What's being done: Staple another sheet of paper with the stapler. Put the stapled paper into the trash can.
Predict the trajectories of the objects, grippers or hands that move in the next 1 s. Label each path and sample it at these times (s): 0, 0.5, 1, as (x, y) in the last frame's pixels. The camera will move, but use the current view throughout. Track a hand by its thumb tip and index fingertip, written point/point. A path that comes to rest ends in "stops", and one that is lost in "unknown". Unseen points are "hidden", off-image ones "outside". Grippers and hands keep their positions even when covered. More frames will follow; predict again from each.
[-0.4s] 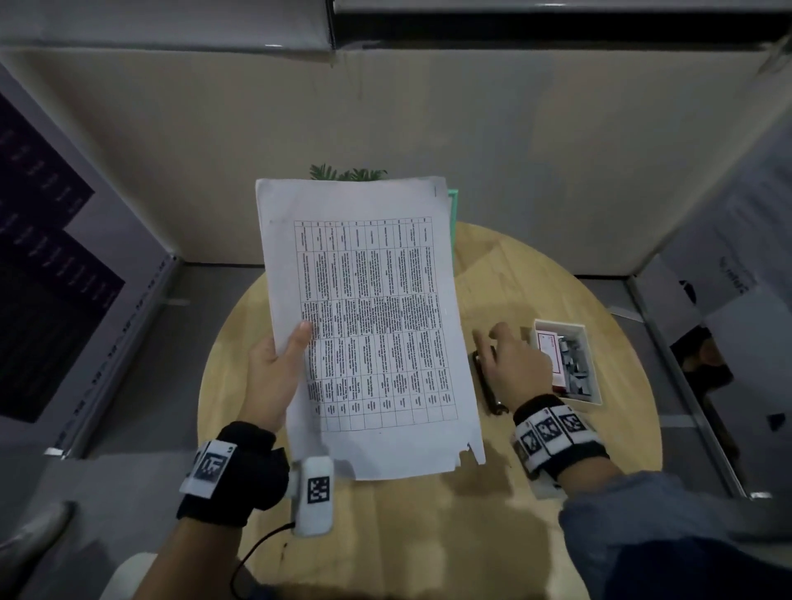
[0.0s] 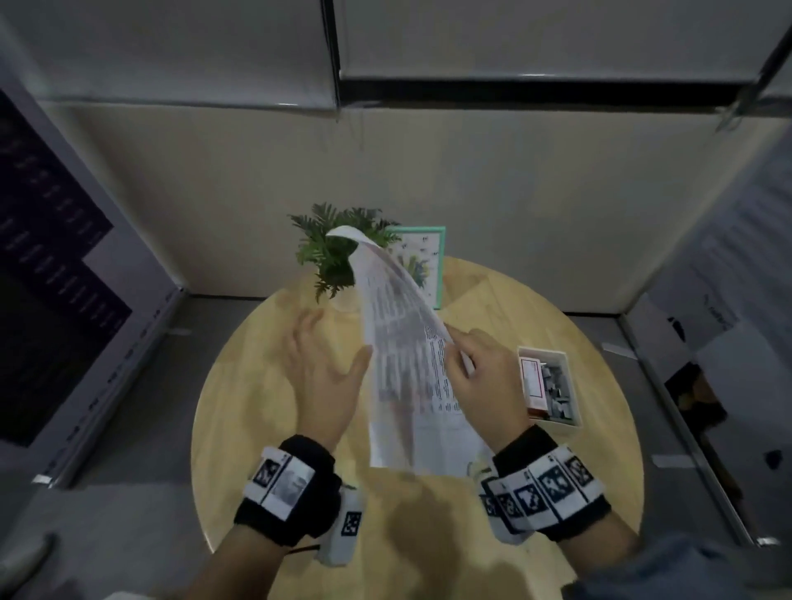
printed white paper sheets: (408, 359) (495, 335) (487, 370)
left hand: (366, 345)/(330, 311) (426, 330)/(442, 347) (437, 337)/(463, 356)
right hand: (451, 343)/(435, 327) (451, 372)/(453, 340) (476, 375)/(477, 349)

